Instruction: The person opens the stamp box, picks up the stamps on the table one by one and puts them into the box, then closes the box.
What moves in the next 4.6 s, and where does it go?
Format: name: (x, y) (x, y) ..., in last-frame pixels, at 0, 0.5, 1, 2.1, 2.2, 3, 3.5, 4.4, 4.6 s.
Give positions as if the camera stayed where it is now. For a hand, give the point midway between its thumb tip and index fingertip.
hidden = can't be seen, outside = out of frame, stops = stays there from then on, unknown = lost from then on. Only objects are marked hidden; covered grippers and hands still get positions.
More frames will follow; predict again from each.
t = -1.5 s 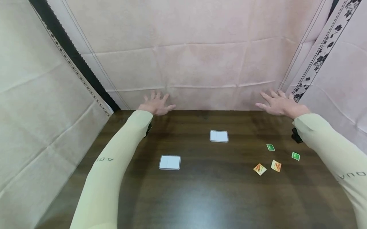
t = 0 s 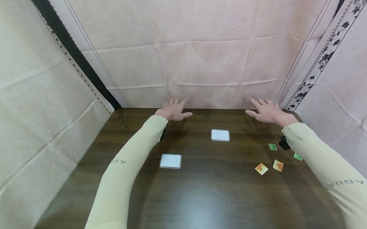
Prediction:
left hand: (188, 106) (192, 110) (196, 114) (205, 124) (206, 124) (208, 129) (210, 130) (212, 133) (213, 133)
right hand: (246, 105) (242, 106) (236, 109) (226, 120) (226, 120) (219, 128) (219, 131) (218, 134) (218, 134)

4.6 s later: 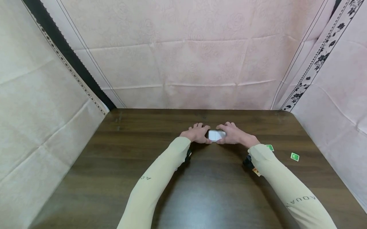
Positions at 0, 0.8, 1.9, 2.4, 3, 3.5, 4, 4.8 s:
clear plastic box lid: (217, 135) (216, 135) (215, 135) (216, 135) (216, 135) (216, 134) (217, 131) (219, 126)
right hand: (215, 135) (214, 136) (214, 136) (214, 136) (214, 136) (215, 135) (217, 132) (218, 126)

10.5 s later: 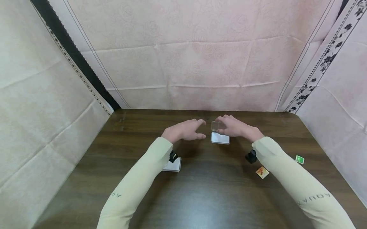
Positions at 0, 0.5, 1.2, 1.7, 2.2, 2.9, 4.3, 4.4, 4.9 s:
left hand: (204, 130) (200, 131) (192, 137) (182, 143) (172, 146) (164, 160) (161, 165) stops
right hand: (215, 127) (212, 129) (205, 136) (196, 143) (188, 148) (177, 156) (168, 164) stops

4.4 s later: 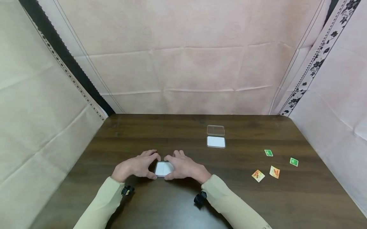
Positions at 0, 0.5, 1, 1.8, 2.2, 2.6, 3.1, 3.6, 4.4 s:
clear plastic box lid: (165, 169) (165, 169) (164, 168) (163, 168) (163, 168) (164, 166) (167, 163) (169, 160) (170, 155)
right hand: (163, 169) (163, 170) (165, 171) (164, 170) (164, 170) (165, 168) (168, 165) (169, 162) (171, 157)

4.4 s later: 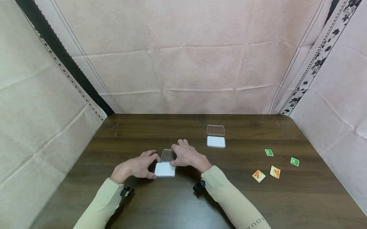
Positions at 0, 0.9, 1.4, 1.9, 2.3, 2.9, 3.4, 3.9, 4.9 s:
right hand: (170, 158) (169, 154) (168, 154) (167, 154) (167, 153) (171, 151) (179, 150) (186, 151) (205, 156)

